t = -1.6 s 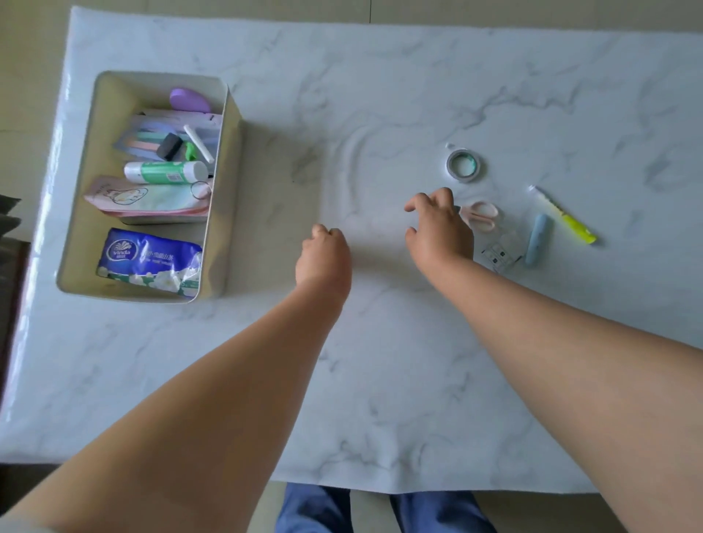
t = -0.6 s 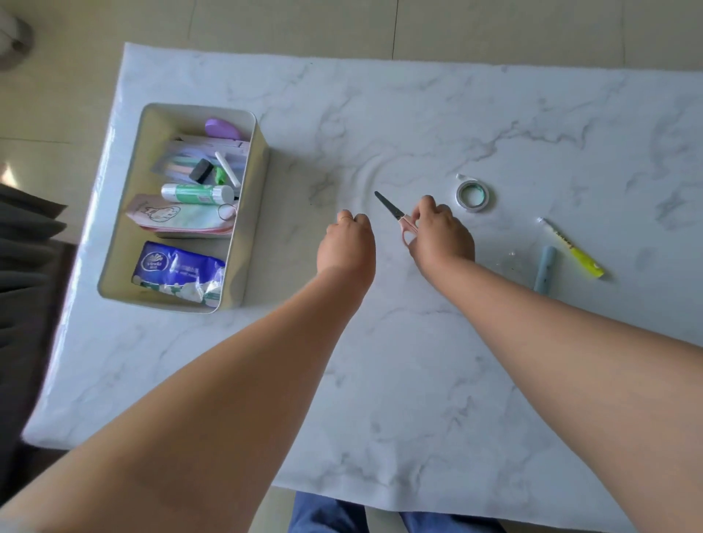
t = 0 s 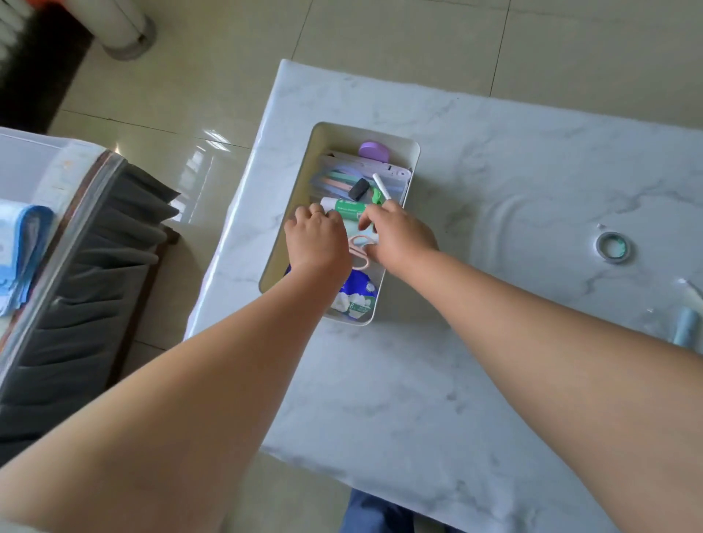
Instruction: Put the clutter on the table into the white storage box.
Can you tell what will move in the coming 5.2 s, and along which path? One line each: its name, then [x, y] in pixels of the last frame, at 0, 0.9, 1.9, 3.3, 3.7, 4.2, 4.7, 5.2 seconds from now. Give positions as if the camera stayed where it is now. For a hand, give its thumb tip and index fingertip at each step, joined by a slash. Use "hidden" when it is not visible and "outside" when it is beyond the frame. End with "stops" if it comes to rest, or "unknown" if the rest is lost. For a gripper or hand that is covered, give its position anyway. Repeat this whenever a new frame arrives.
white storage box: [343, 220] [343, 220] [343, 220] [343, 220] [335, 218] [432, 243] [560, 275] [579, 279]
pink-handled scissors: [355, 249] [571, 320] stops
tape roll: [613, 246] [613, 246] [613, 239] hidden [561, 275] stops
yellow and white pen: [694, 290] [694, 290] [640, 285] [363, 191] [541, 197] stops
light blue tube: [687, 327] [687, 327] [687, 327] [687, 327] [687, 327] [687, 327] [692, 320] [662, 318]
small clear plastic packet: [656, 323] [656, 323] [656, 323] [656, 323] [656, 323] [656, 323] [656, 323] [663, 340]
left hand: [331, 241]/[327, 217] [574, 271]/[576, 249] [635, 266]/[637, 253] [342, 215]/[344, 199] [392, 247]/[386, 231] [498, 268]/[492, 257] [624, 314]/[616, 296] [658, 333]/[646, 309]
right hand: [362, 242]/[362, 224] [621, 276]/[610, 256] outside/[701, 285] [399, 184]/[392, 170] [457, 230]/[444, 217] [604, 294]/[589, 273] outside [691, 338]/[699, 322]

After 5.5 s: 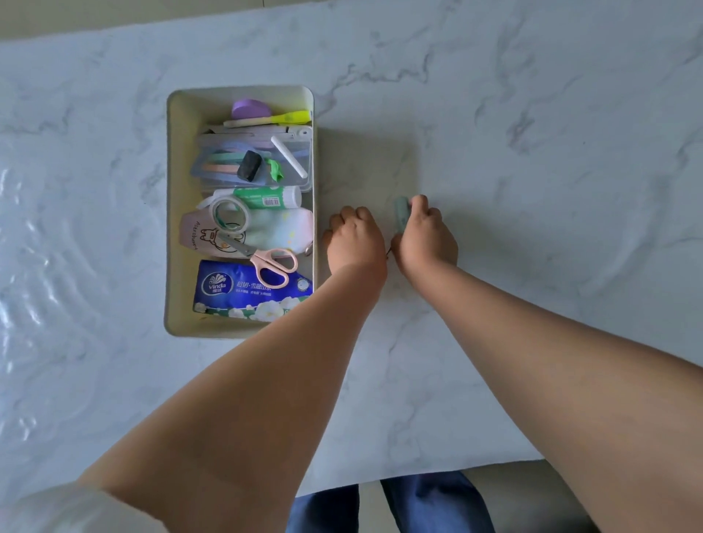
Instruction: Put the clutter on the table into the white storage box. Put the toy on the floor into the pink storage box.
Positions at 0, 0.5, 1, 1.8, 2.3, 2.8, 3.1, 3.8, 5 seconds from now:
white storage box: [242, 211] [242, 211] [241, 217] [60, 168] outside outside outside outside hidden
light blue tube: [402, 214] [376, 175] outside outside outside outside outside hidden hidden
small clear plastic packet: [388, 248] [330, 176] [219, 213] outside outside outside outside hidden hidden
left hand: [367, 238]/[358, 220] [316, 204]/[311, 178] [236, 239]/[205, 212] [118, 245]/[97, 220] outside outside outside [338, 279]/[329, 195] outside
right hand: [411, 229]/[417, 208] [368, 195]/[377, 159] [310, 220]/[331, 200] [123, 222]/[146, 235] outside outside outside [342, 243]/[404, 202] outside

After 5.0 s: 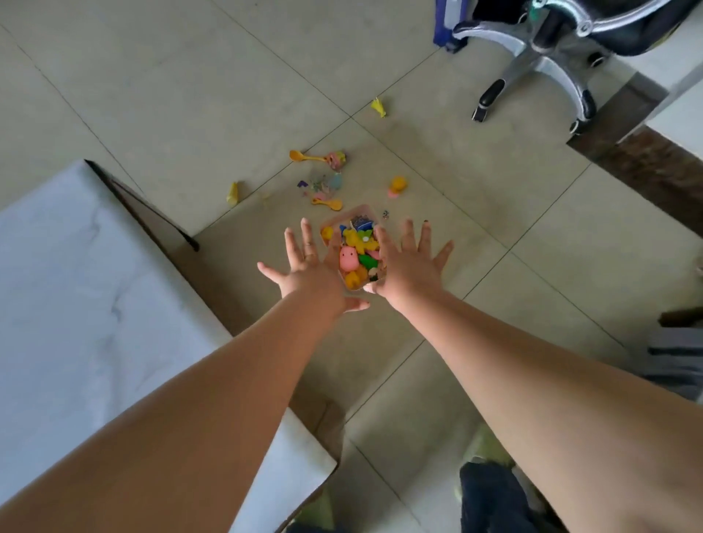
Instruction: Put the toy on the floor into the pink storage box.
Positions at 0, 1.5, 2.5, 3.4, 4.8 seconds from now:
small orange toy shovel: [327, 203] [327, 203] [329, 199] [360, 208] [360, 208]
left hand: [376, 298]/[339, 223] [406, 187]/[366, 198] [362, 217]/[343, 230] [366, 212]/[348, 219] [396, 203]/[392, 203]
right hand: [368, 278]/[384, 217] [403, 185]/[372, 178] [348, 201]/[339, 203] [354, 195]/[353, 196] [408, 189]/[388, 182]

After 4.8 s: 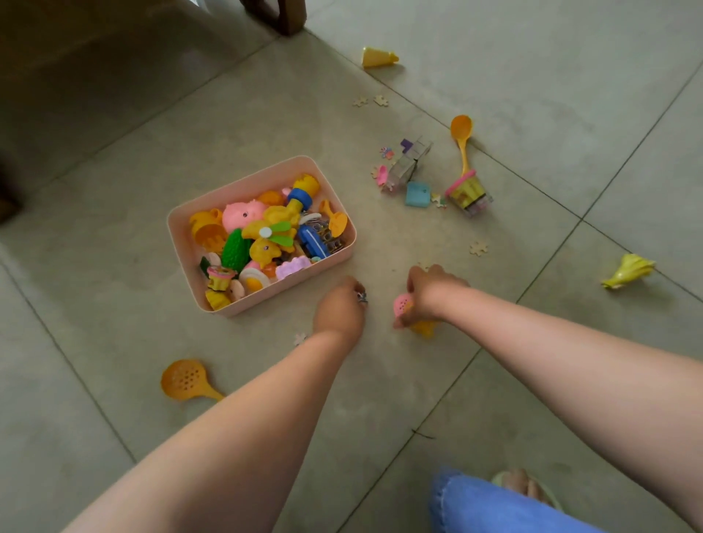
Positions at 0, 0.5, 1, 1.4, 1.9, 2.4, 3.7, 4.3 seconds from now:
yellow toy cup: [423, 322] [436, 303] [425, 296] [322, 218] [331, 235] stops
pink perforated cap: [403, 306] [405, 310] [406, 310] [282, 199] [279, 192] stops
orange toy strainer spoon: [192, 382] [192, 382] [192, 382] [192, 382] [192, 382] [172, 402] [237, 243] [237, 243]
left hand: [362, 300]/[364, 293] [401, 320]/[395, 287] [411, 305]/[398, 304] [278, 205]/[271, 207] [269, 317]/[273, 293] [223, 384]/[210, 368] [387, 208]/[387, 179] [388, 193]/[383, 171]
right hand: [395, 326]/[416, 286] [423, 312]/[427, 278] [405, 304]/[412, 289] [299, 213]/[308, 192] [288, 322]/[286, 317] [300, 347]/[288, 334] [421, 204]/[406, 183] [414, 162]/[402, 136]

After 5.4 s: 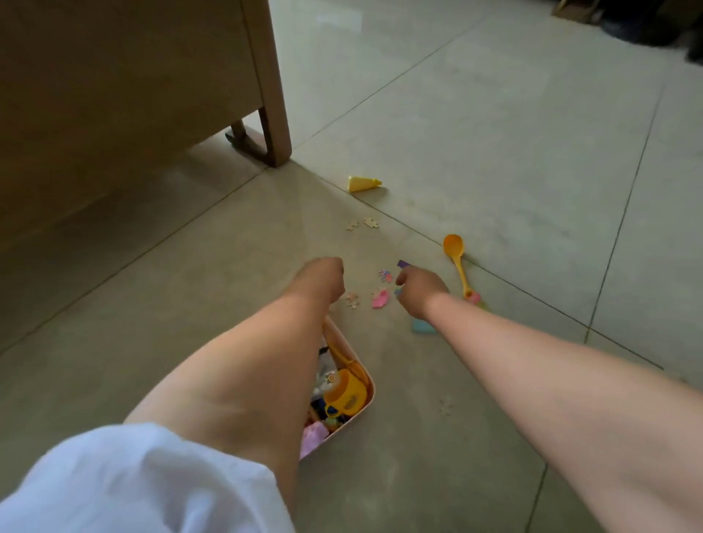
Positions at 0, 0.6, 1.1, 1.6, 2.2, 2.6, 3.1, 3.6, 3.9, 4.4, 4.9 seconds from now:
pink storage box: [330, 390] [330, 390] [330, 390] [330, 390] [295, 393] [290, 399] [326, 341] [341, 315] stops
small pink toy: [380, 299] [380, 292] [373, 288] [334, 341] [334, 341] [334, 341] hidden hidden hidden hidden hidden
beige puzzle piece: [351, 299] [357, 302] [348, 279] hidden hidden hidden hidden hidden hidden hidden hidden
beige puzzle piece: [353, 225] [353, 225] [353, 225] [353, 225] [353, 225] [353, 225] [353, 225] [353, 225] [353, 225] [345, 226] [337, 226]
beige puzzle piece: [371, 223] [371, 223] [371, 223] [371, 223] [371, 223] [371, 223] [371, 223] [372, 223] [372, 223] [367, 228] [361, 233]
left hand: [340, 286]/[337, 270] [352, 306]/[347, 289] [346, 271]/[343, 285] [301, 292]/[288, 299] [291, 308]/[294, 305] [282, 308]/[280, 311] [326, 277]/[324, 278] [354, 238]/[361, 219] [347, 220]/[345, 203] [354, 221]/[348, 216] [344, 217]/[343, 220]
right hand: [403, 291]/[401, 279] [375, 297]/[383, 283] [353, 286]/[352, 285] [323, 303]/[317, 323] [331, 319]/[328, 309] [328, 297]/[333, 293] [355, 270]/[353, 274] [379, 225]/[367, 218] [382, 224]/[378, 210] [369, 221]/[375, 217] [359, 216]/[355, 219]

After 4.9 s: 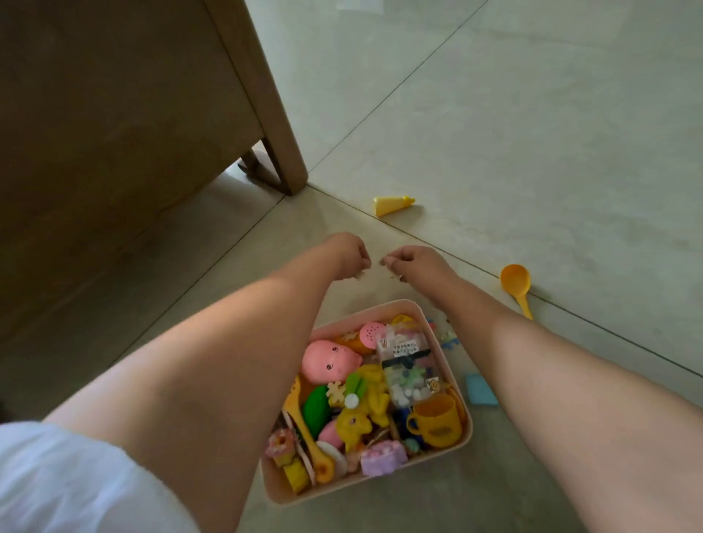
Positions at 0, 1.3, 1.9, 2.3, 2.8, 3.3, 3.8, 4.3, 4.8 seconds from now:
yellow toy cone: [392, 204] [409, 222] [384, 268] [333, 314] [318, 339] [304, 364] [304, 364] [304, 364] hidden
orange toy spoon: [518, 288] hidden [435, 261] [370, 317] [370, 337] [370, 359] stops
purple L-shaped block: [451, 314] [451, 314] [451, 314] [451, 314] [451, 314] [451, 314] [444, 306] [464, 312] [412, 321]
left hand: [368, 261]/[368, 262] [394, 220]/[395, 212] [377, 287]/[375, 259] [343, 346]/[330, 323] [357, 353]/[351, 326] [447, 334]/[431, 325] [422, 317]/[410, 299] [431, 325]/[426, 301] [378, 314]/[364, 312]
right hand: [386, 258]/[382, 261] [501, 283]/[485, 250] [450, 281]/[440, 236] [356, 322]/[366, 287] [430, 297]/[425, 287] [475, 326]/[468, 303] [451, 307]/[449, 296] [474, 315]/[467, 306] [414, 315]/[408, 313]

